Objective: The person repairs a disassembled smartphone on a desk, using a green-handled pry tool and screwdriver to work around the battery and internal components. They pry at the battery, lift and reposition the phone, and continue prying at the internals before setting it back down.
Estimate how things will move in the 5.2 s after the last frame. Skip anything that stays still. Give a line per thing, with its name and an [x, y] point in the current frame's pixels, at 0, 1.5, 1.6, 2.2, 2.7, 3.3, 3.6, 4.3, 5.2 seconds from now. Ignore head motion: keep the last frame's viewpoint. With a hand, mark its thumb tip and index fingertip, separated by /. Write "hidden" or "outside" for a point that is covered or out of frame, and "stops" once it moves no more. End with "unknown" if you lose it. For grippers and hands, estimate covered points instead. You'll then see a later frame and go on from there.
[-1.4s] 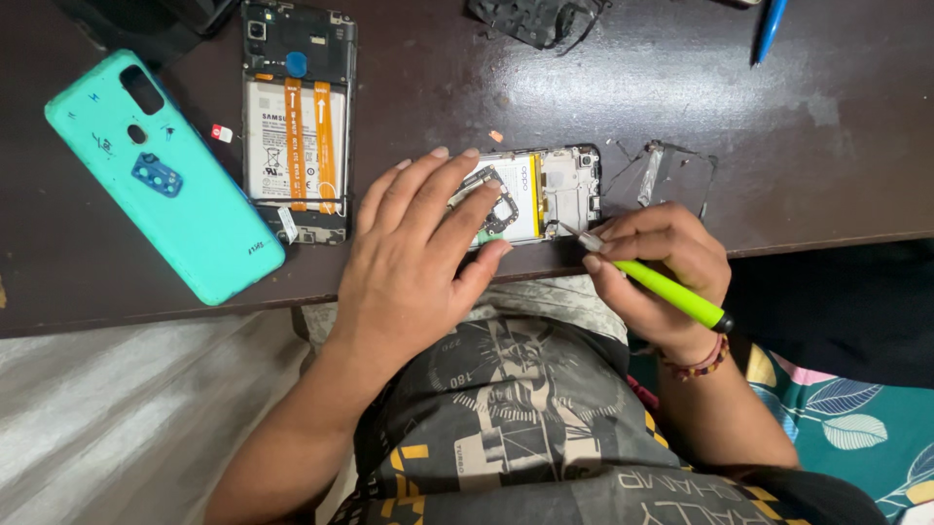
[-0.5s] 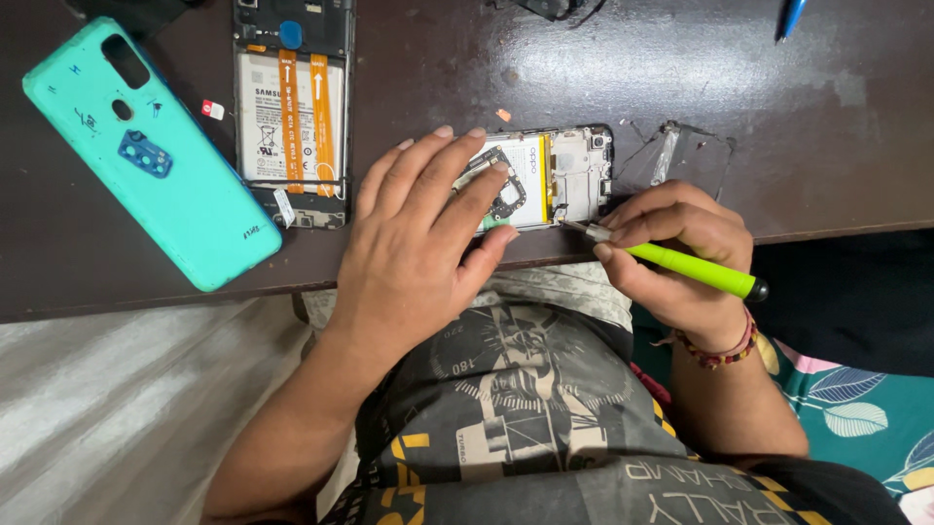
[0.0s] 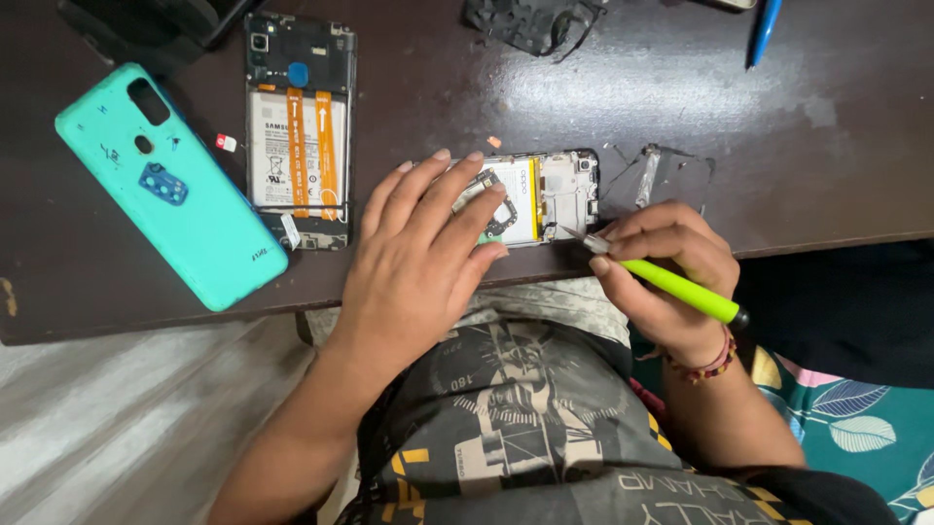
green-handled pry tool: [668, 281] [683, 251] [679, 245] [665, 235] [665, 230] [665, 229] [665, 228] [667, 215] [686, 244]
opened Oppo phone with yellow-edged battery: [511, 195] [509, 172] stops
phone motherboard: [490, 206] [494, 174] stops
left hand: [501, 252]/[495, 191] [499, 225]/[488, 135] stops
right hand: [598, 257]/[620, 253] [624, 239]/[635, 226] [614, 237]/[626, 225] [599, 233]/[609, 224] [603, 227]/[615, 219] [607, 225]/[615, 219] [606, 226]/[613, 219] [605, 218]/[607, 215] [623, 240]/[637, 227]

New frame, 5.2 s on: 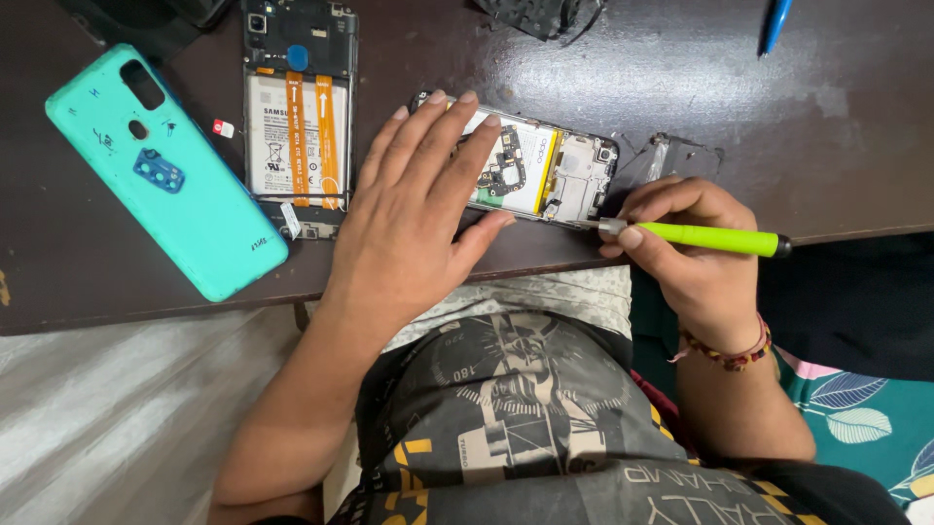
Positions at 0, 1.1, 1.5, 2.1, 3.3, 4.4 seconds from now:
green-handled pry tool: [692, 236] [688, 251] [689, 249] [702, 257] [733, 219] [709, 237]
phone motherboard: [501, 163] [498, 175] [495, 184] [492, 191] [616, 239] [596, 246]
left hand: [502, 219]/[491, 122] [504, 225]/[494, 145] [498, 224]/[497, 162] [494, 232]/[497, 160] [615, 310]/[614, 239] [580, 314]/[603, 217]
right hand: [628, 231]/[642, 219] [621, 242]/[634, 230] [620, 242]/[633, 230] [635, 243]/[647, 235] [660, 225]/[649, 239] [637, 248]/[621, 226]

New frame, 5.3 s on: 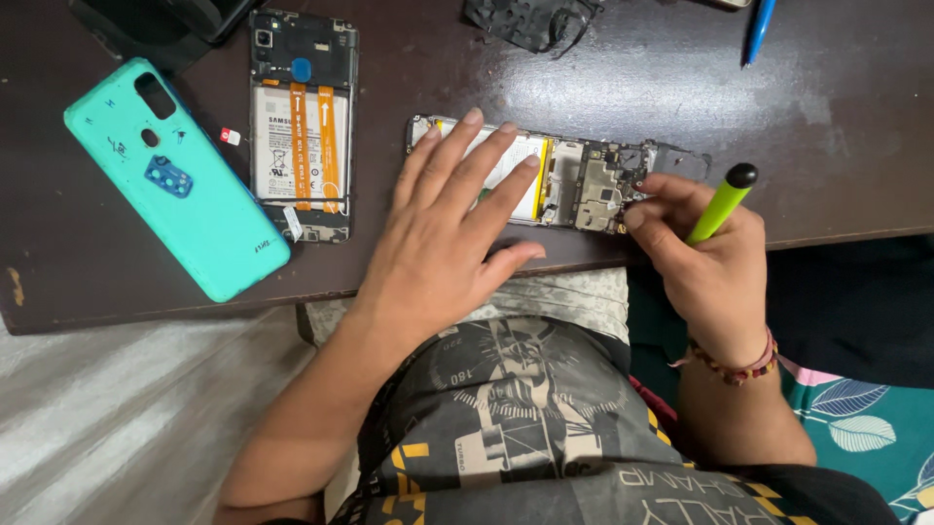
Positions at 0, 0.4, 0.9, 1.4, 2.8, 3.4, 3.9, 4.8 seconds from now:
green-handled pry tool: [717, 211] [693, 200] [673, 205] [644, 209] [670, 191] [646, 230] [647, 236] [632, 249]
phone motherboard: [609, 187] [584, 185] [581, 184] [577, 184] [589, 178] [588, 176] [590, 174] [581, 181]
left hand: [539, 258]/[534, 162] [531, 244]/[529, 165] [529, 240]/[524, 169] [530, 240]/[524, 171] [578, 241]/[586, 166] [576, 233]/[584, 168] [575, 231]/[579, 172] [567, 231]/[563, 166]
right hand: [642, 220]/[645, 185] [621, 218]/[628, 176] [608, 217]/[616, 172] [595, 217]/[613, 172] [616, 198]/[614, 177] [597, 232]/[609, 209] [607, 224]/[615, 197] [601, 235]/[605, 206]

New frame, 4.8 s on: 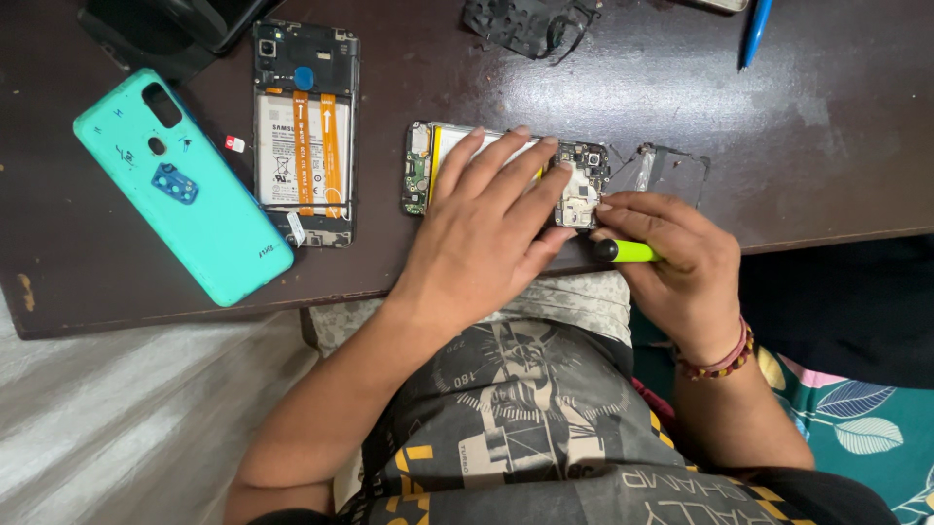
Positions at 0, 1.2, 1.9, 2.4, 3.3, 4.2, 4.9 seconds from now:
left hand: [567, 234]/[562, 169] [549, 221]/[544, 208] [559, 237]/[545, 230] [548, 234]/[550, 224] [555, 244]/[536, 249] [549, 216]/[549, 177] [548, 213]/[548, 164]

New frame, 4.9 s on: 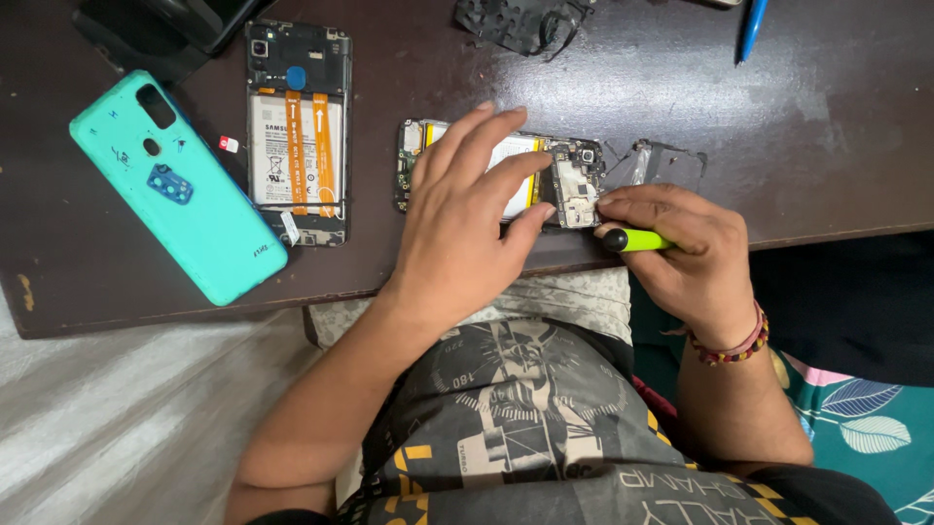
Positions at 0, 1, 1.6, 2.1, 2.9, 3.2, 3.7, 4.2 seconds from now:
green-handled pry tool: [641, 241] [638, 240] [624, 245] [613, 247] [633, 241] [633, 240] [621, 240] [610, 237]
right hand: [613, 235]/[608, 206] [620, 237]/[607, 203] [597, 239]/[600, 205] [590, 240]/[593, 208] [623, 238]/[608, 202] [622, 238]/[609, 203] [601, 237]/[600, 204] [599, 244]/[596, 207]

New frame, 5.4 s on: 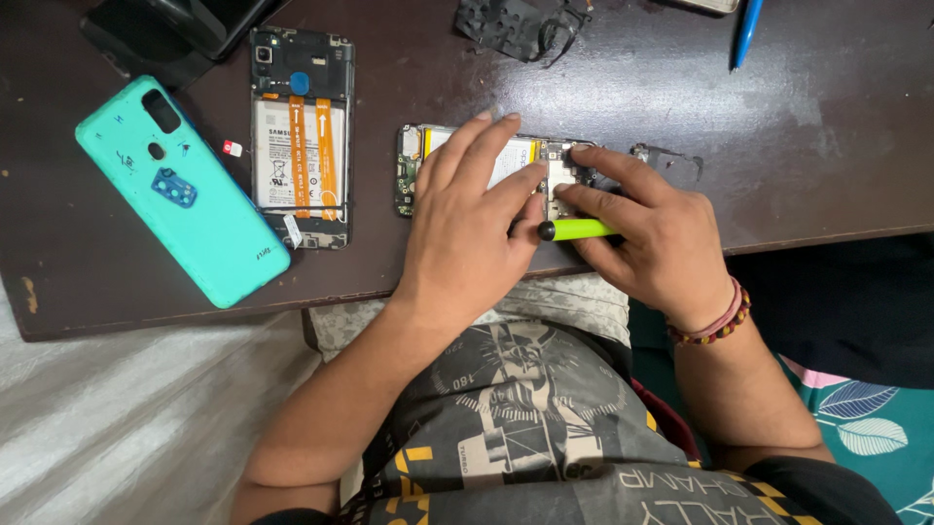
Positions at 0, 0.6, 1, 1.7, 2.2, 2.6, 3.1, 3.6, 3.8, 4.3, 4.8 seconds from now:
green-handled pry tool: [581, 229] [579, 229] [577, 230] [585, 256] [570, 242] [568, 241] [571, 243] [606, 212] [592, 206] [584, 195] [586, 191]
left hand: [536, 203]/[541, 171] [532, 213]/[543, 171] [529, 218]/[540, 176] [524, 225]/[537, 187] [522, 232]/[539, 190] [523, 240]/[554, 176] [526, 244]/[556, 179] [529, 241]/[557, 181] [528, 241]/[555, 184] [530, 243]/[543, 205] [530, 243]/[546, 200]
right hand: [578, 233]/[563, 190] [579, 235]/[564, 189] [576, 231]/[562, 188] [571, 242]/[572, 214] [558, 231]/[564, 207] [563, 233]/[565, 207] [566, 233]/[568, 205] [592, 215]/[601, 165] [575, 217]/[592, 155] [567, 217]/[589, 143] [563, 216]/[593, 142]

